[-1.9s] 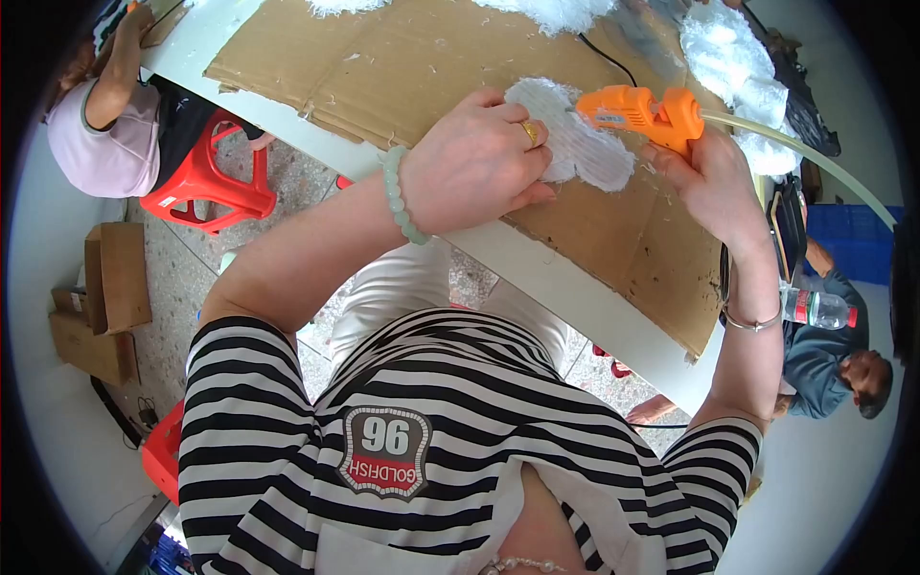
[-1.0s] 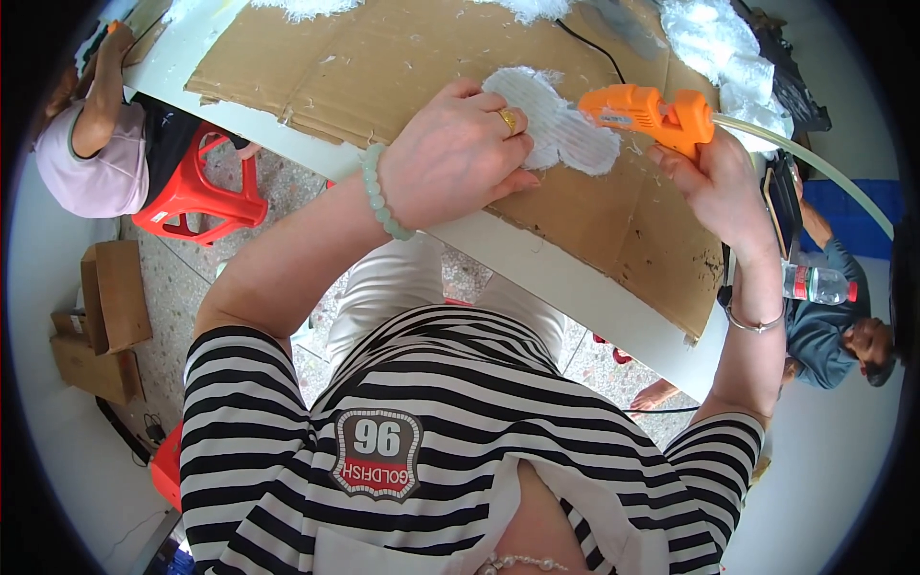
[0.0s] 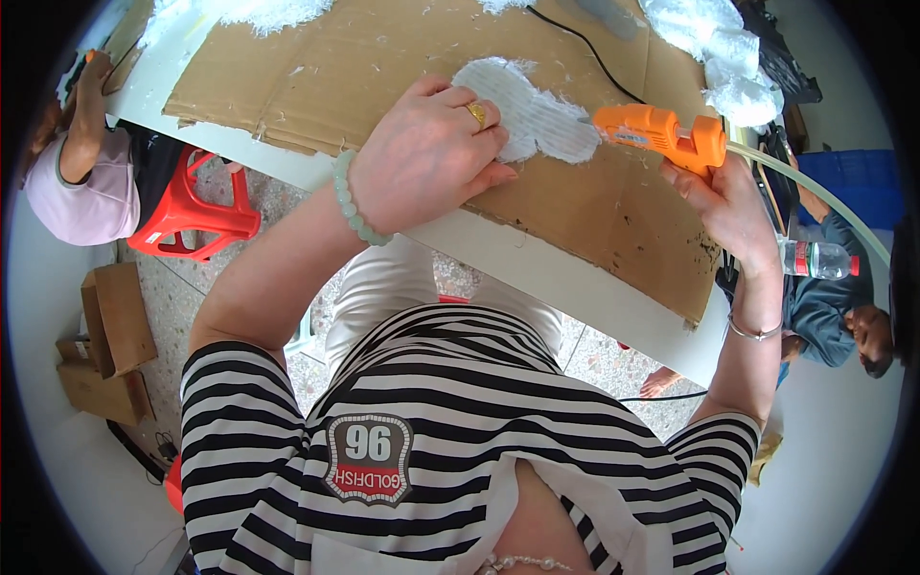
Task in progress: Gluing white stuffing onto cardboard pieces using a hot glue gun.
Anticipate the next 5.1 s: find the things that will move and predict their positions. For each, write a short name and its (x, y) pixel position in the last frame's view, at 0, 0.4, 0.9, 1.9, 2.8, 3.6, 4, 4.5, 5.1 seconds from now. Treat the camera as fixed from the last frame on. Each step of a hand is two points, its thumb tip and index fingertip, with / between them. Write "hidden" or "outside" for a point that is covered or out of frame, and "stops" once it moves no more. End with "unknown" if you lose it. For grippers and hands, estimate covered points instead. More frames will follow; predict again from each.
orange hot glue gun: (666, 135) (652, 132) (636, 114) (678, 99) (596, 55) (558, 36) (552, 25) (557, 18) (573, 39)
right hand: (684, 179)/(677, 159) (667, 173)/(665, 155) (649, 152)/(655, 138) (664, 120)/(645, 117) (580, 86)/(574, 85) (537, 68)/(538, 65) (538, 51)/(540, 55) (538, 45)/(528, 52) (560, 71)/(557, 71)

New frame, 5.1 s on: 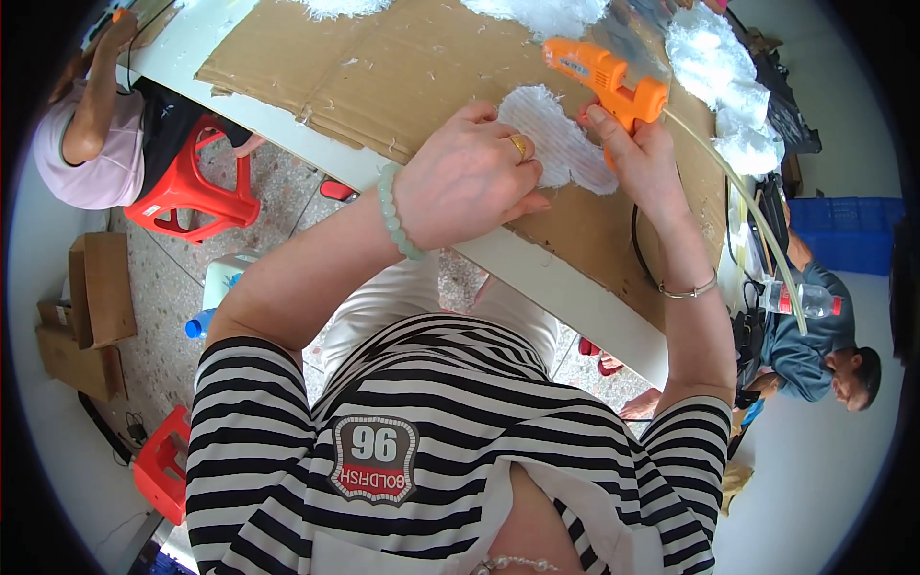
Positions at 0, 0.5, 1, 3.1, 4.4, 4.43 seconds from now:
orange hot glue gun: (609, 82) (598, 89) (620, 99) (610, 124) (560, 48) (561, 48)
left hand: (522, 205)/(527, 173) (521, 203)/(524, 172) (531, 200)/(510, 182) unknown
right hand: (595, 109)/(589, 108) (586, 120)/(581, 118) (612, 131)/(605, 125) (610, 156)/(618, 127) (549, 73)/(548, 74) (551, 73)/(548, 75)

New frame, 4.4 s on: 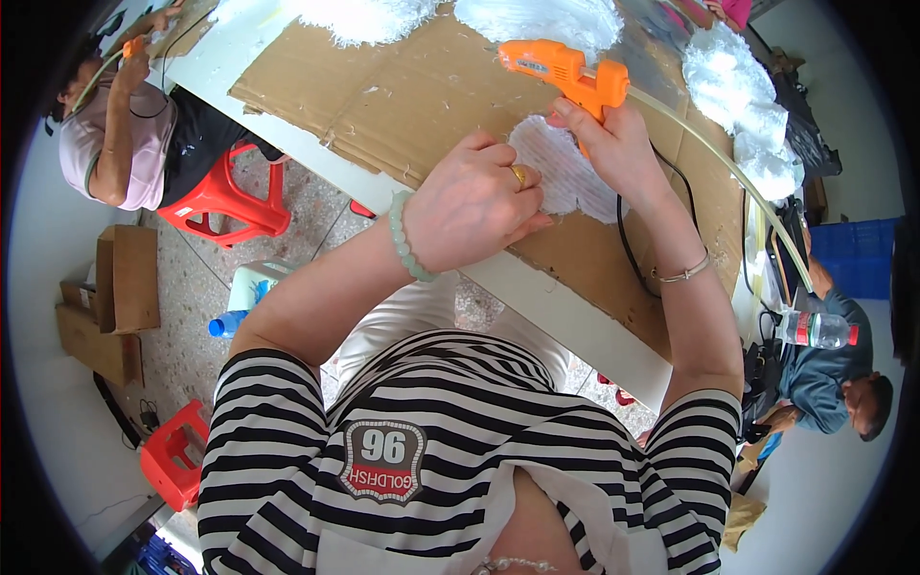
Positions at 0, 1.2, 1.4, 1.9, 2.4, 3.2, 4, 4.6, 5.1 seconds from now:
orange hot glue gun: (571, 76) (614, 95) (629, 112) (633, 131) (632, 132) (628, 135) (624, 135) (648, 173) (618, 189)
white furry fabric piece: (563, 170) (561, 168) (553, 164) (544, 163) (536, 155) (542, 159) (545, 164) (558, 170) (544, 172)
left hand: (528, 223)/(529, 200) (530, 228)/(533, 202) (524, 231)/(532, 204) (517, 115)/(504, 109) (520, 96)/(512, 93) (510, 101)/(516, 97) (509, 128)/(525, 125) (485, 126)/(514, 125) (508, 103)/(540, 109)
right hand: (561, 101)/(560, 103) (594, 129)/(591, 111) (601, 146)/(590, 129) (612, 150)/(593, 137) (611, 149)/(591, 138) (608, 149)/(588, 138) (604, 150)/(583, 140) (632, 212)/(622, 201) (609, 226)/(606, 218)

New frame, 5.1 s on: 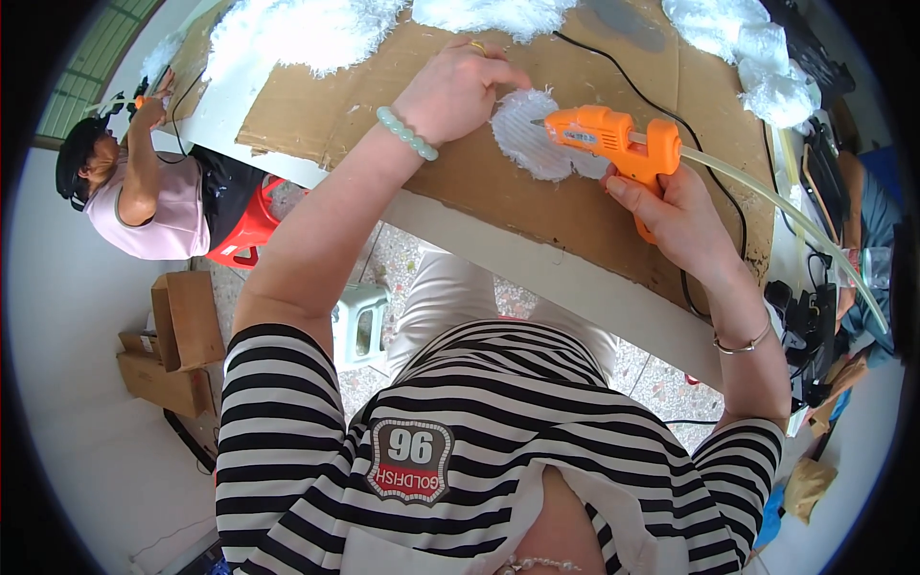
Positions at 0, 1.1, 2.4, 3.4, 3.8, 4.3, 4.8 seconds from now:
orange hot glue gun: (618, 142) (591, 124) (627, 151) (623, 145) (627, 137) (604, 135) (604, 135)
left hand: (489, 84)/(522, 80) (488, 116)/(488, 114) (492, 113)/(492, 113) (493, 115)/(497, 116) (493, 117)/(497, 119) (495, 120)/(500, 121) (500, 125)/(506, 123)
right hand: (617, 184)/(614, 176) (589, 161)/(592, 160) (626, 192)/(627, 186) (621, 181)/(623, 190) (622, 173)/(625, 179) (601, 168)/(611, 190) (604, 172)/(613, 186)

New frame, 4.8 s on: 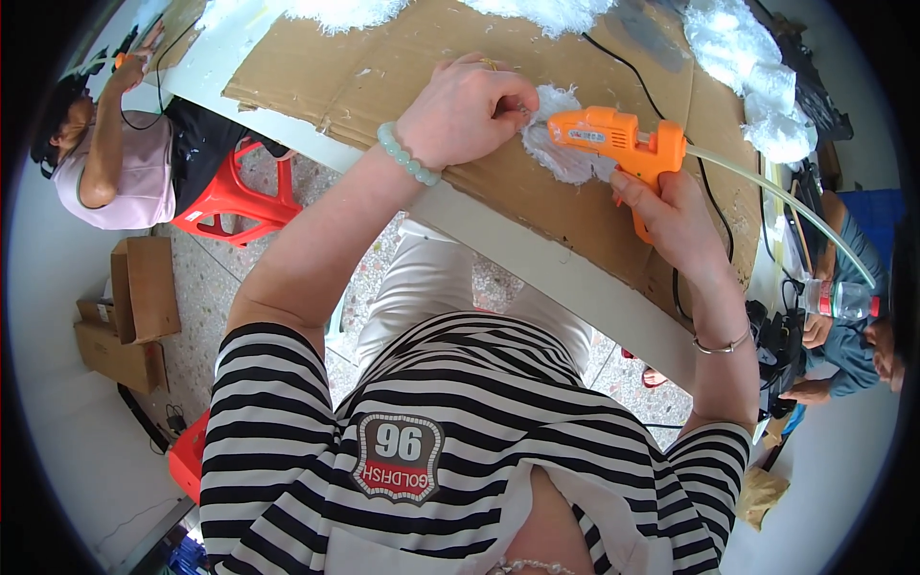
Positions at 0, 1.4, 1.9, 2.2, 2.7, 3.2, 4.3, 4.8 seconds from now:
orange hot glue gun: (622, 142) (651, 100) (657, 104) (653, 104) (658, 104) (659, 105) (658, 106) (715, 113)
white furry fabric piece: (568, 148) (575, 137) (572, 137) (572, 138) (580, 140) (593, 145) (622, 150) (622, 150)
left hand: (517, 114)/(523, 113) (524, 136)/(531, 127) (518, 122)/(532, 110) (512, 100)/(517, 82) (518, 93)/(520, 90) (528, 118)/(527, 115) (508, 89)/(534, 88) (519, 157)/(546, 135)
right hand: (618, 179)/(622, 193) (642, 114)/(616, 107) (646, 119)/(618, 113) (644, 119)/(617, 115) (651, 118)/(622, 112) (652, 118)/(624, 111) (650, 118)/(622, 114) (705, 132)/(673, 117)

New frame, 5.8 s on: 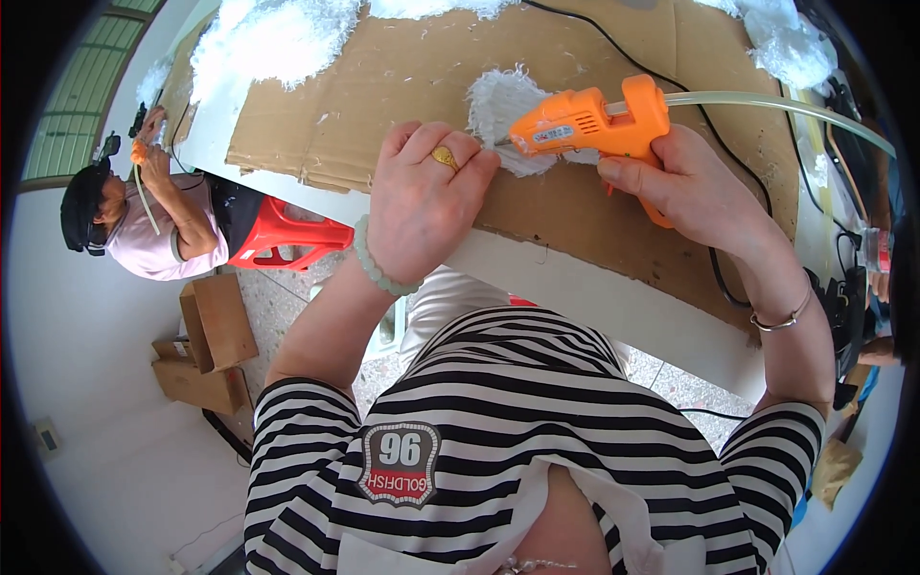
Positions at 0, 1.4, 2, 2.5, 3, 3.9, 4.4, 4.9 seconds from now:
orange hot glue gun: (604, 126) (655, 132) (629, 141) (638, 135) (637, 133) (687, 74) (635, 91) (633, 91)
white furry fabric piece: (513, 112) (540, 119) (532, 113) stops
left hand: (474, 175)/(487, 159) (509, 161)/(516, 146) (501, 151)/(506, 143) (498, 133)/(502, 129) (496, 129)/(504, 127) (496, 160)/(490, 136) (531, 195)/(531, 145) (464, 186)/(469, 162)
right hand: (601, 166)/(619, 180) (660, 175)/(662, 181) (640, 185)/(651, 168) (650, 182)/(657, 156) (646, 180)/(658, 161) (685, 103)/(658, 111) (629, 128)/(610, 131) (627, 130)/(610, 129)

